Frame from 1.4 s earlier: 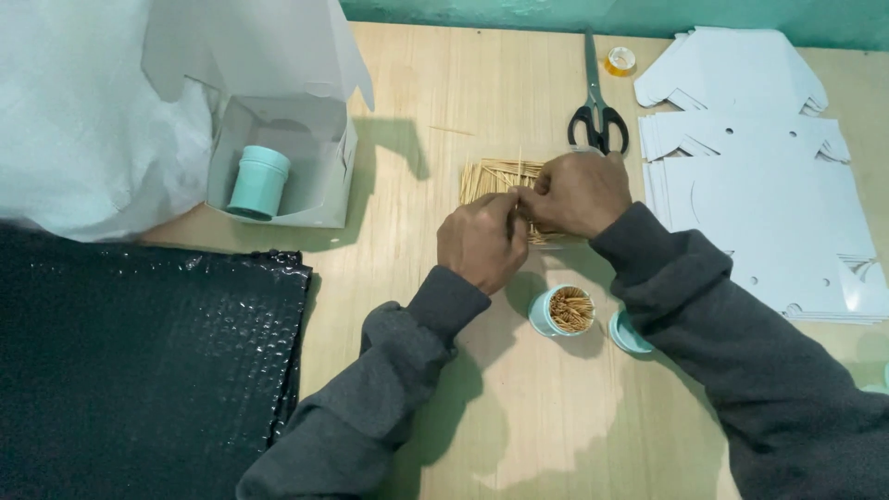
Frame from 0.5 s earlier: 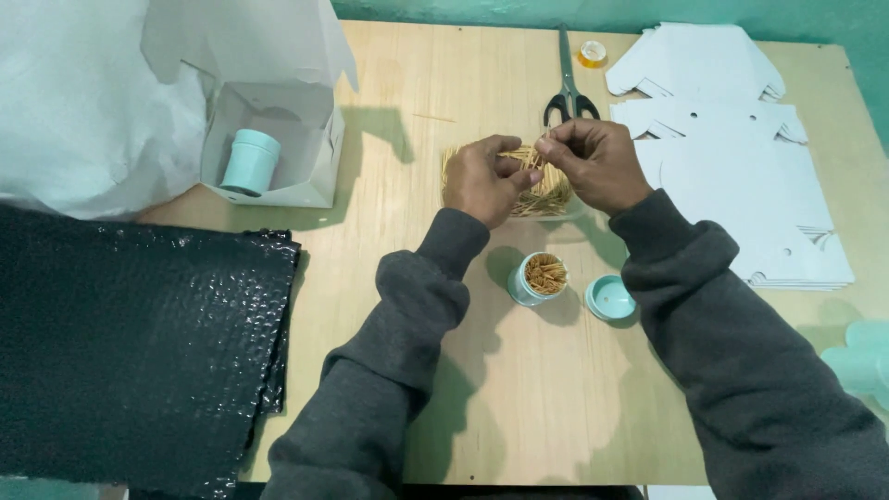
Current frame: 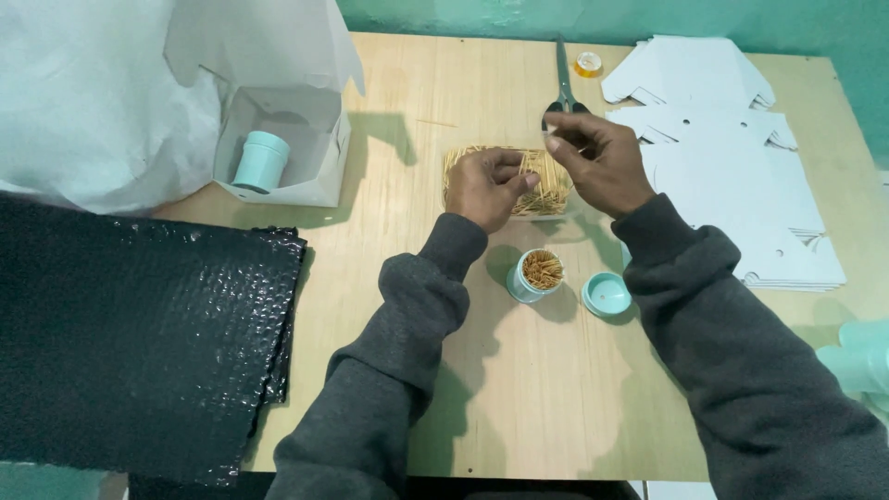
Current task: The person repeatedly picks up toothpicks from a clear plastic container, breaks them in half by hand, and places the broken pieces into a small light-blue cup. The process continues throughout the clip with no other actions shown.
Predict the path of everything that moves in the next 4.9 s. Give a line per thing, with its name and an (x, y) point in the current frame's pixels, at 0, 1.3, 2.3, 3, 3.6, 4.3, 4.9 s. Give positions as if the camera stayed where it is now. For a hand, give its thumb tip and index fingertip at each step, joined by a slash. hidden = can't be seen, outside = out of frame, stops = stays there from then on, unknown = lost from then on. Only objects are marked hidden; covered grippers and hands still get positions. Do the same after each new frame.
small bunch of toothpicks: (545, 153) (550, 249) hidden hidden hidden hidden hidden
small bunch of toothpicks: hidden hidden (526, 205) (547, 196) (542, 209) (548, 307) hidden
left hand: (532, 173)/(517, 155) (556, 264)/(567, 226) (516, 205)/(523, 195) (552, 216)/(541, 188) (552, 234)/(541, 191) (562, 348)/(560, 292) (516, 208)/(524, 199)
right hand: (547, 139)/(545, 117) (555, 245)/(556, 239) (535, 198)/(551, 213) (538, 182)/(536, 169) (540, 203)/(544, 192) (552, 303)/(551, 300) (530, 214)/(546, 218)

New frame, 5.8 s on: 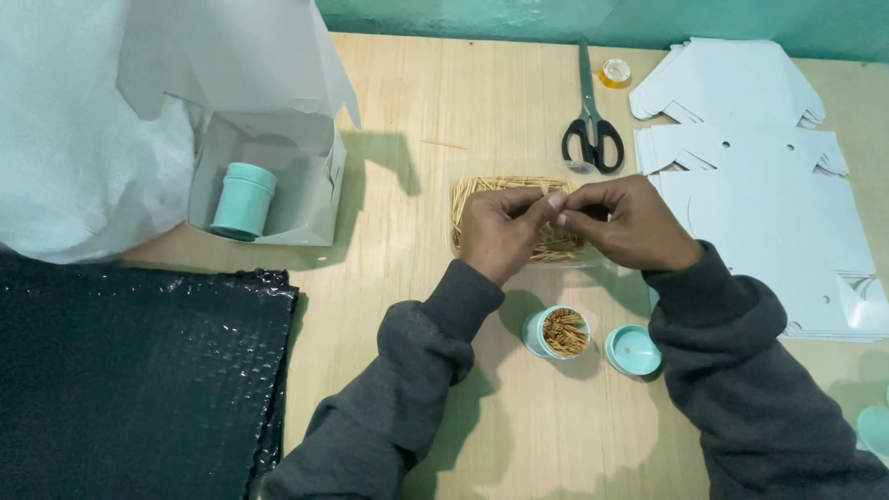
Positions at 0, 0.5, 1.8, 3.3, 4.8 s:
small bunch of toothpicks: (551, 206) (546, 209) (566, 229) hidden hidden
small bunch of toothpicks: hidden hidden hidden (547, 207) (531, 195)
left hand: (559, 195)/(556, 195) (547, 198)/(542, 193) (583, 242)/(567, 242) (526, 204)/(530, 206) (543, 199)/(534, 187)
right hand: (553, 219)/(549, 220) (548, 219)/(550, 219) (560, 215)/(564, 199) (562, 201)/(570, 213) (545, 219)/(551, 221)

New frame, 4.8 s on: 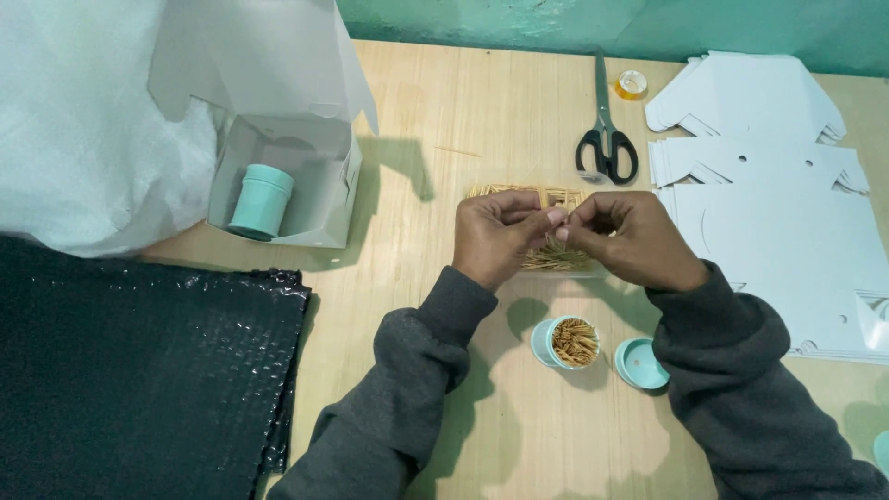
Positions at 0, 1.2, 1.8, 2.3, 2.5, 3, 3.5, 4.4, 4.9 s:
small bunch of toothpicks: (546, 208) (575, 250) hidden hidden hidden hidden hidden hidden hidden
left hand: (559, 213)/(550, 200) (589, 264)/(586, 256) (581, 358)/(589, 309) (543, 239)/(544, 224) (546, 229)/(545, 219) (564, 188)/(557, 194) (583, 225)/(575, 218) (587, 229)/(560, 196) (582, 233)/(560, 201)
right hand: (560, 233)/(565, 235) (573, 243)/(575, 223) (594, 347)/(583, 332) (558, 215)/(570, 220) (569, 210)/(578, 224) (564, 236)/(566, 221) (570, 183)/(563, 176) (567, 207)/(565, 189) (568, 205)/(567, 185)

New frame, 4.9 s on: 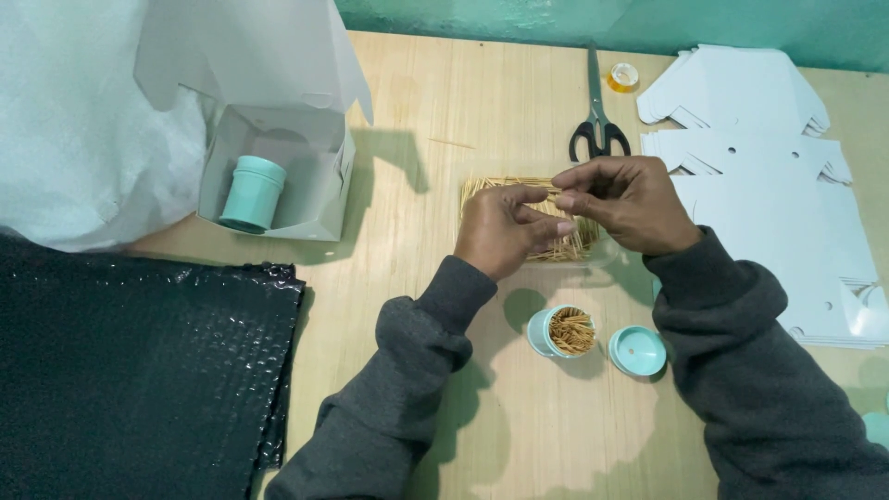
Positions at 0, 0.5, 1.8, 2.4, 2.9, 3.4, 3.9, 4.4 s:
small bunch of toothpicks: (558, 208) (574, 205) (591, 254) (581, 315) hidden hidden hidden hidden
small bunch of toothpicks: hidden hidden hidden hidden hidden (575, 201) (576, 192) (539, 187)
left hand: (570, 229)/(548, 197) (573, 253)/(566, 216) (599, 269)/(602, 269) (581, 329)/(579, 295) (549, 252)/(548, 236) (555, 207)/(553, 199) (584, 176)/(582, 181) (549, 182)/(540, 168)
right hand: (556, 202)/(555, 182) (572, 174)/(576, 161) (598, 253)/(594, 225) (592, 325)/(578, 308) (542, 206)/(568, 221) (586, 199)/(582, 213) (566, 197)/(567, 207) (556, 216)/(566, 217)

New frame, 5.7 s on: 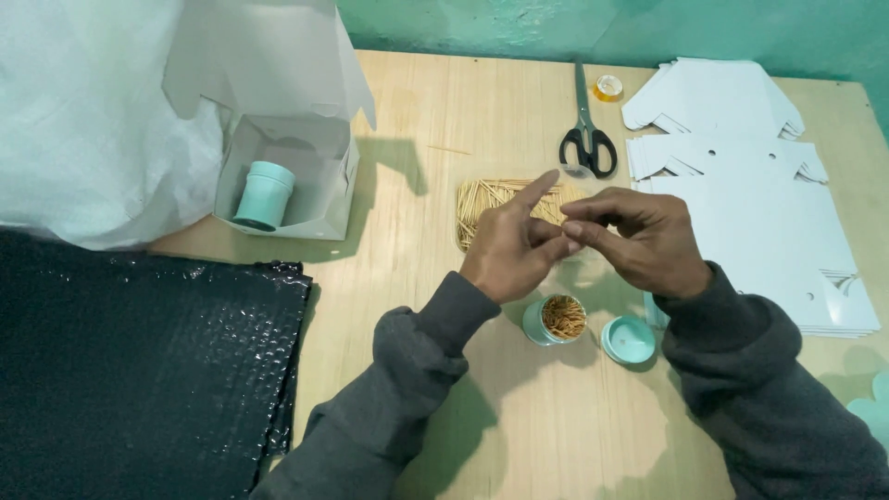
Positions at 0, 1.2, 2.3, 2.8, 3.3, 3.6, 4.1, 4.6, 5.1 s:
small bunch of toothpicks: hidden hidden (544, 208) (546, 206) (547, 202) (539, 209) (547, 208) (554, 215) (562, 298)
left hand: (573, 240)/(552, 170) (557, 321)/(534, 254) (546, 214)/(538, 191) (557, 208)/(548, 189) (556, 210)/(551, 185) (543, 211)/(534, 182) (558, 214)/(534, 179) (563, 232)/(535, 178) (575, 336)/(575, 276)
right hand: (569, 226)/(563, 206) (559, 238)/(563, 233) (565, 182)/(564, 180) (555, 226)/(559, 227) (554, 184)/(558, 173) (570, 181)/(568, 176) (543, 247)/(536, 166) (555, 210)/(553, 187) (570, 297)/(563, 288)

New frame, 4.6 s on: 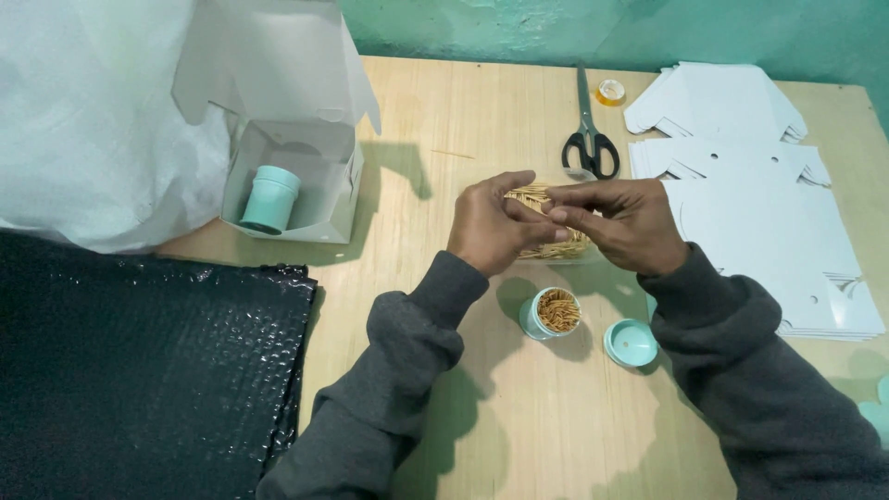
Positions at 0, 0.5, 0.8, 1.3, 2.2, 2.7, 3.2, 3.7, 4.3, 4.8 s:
small bunch of toothpicks: (551, 217) (559, 298) hidden hidden hidden hidden hidden hidden hidden hidden
small bunch of toothpicks: hidden hidden hidden hidden (556, 200) (552, 194) (561, 196) (557, 202) (555, 201) (576, 253)
left hand: (561, 233)/(534, 180) (573, 336)/(572, 277) (577, 329)/(567, 280) (543, 260)/(541, 240) (559, 209)/(542, 179) (557, 215)/(545, 183) (554, 212)/(536, 185) (561, 220)/(542, 192) (566, 221)/(549, 189) (582, 269)/(590, 236)
right hand: (553, 212)/(550, 188) (568, 298)/(560, 289) (578, 364)/(558, 292) (547, 219)/(562, 223) (555, 198)/(561, 193) (550, 190)/(553, 190) (567, 175)/(568, 179) (555, 185)/(545, 170) (557, 194)/(553, 175) (580, 253)/(577, 239)

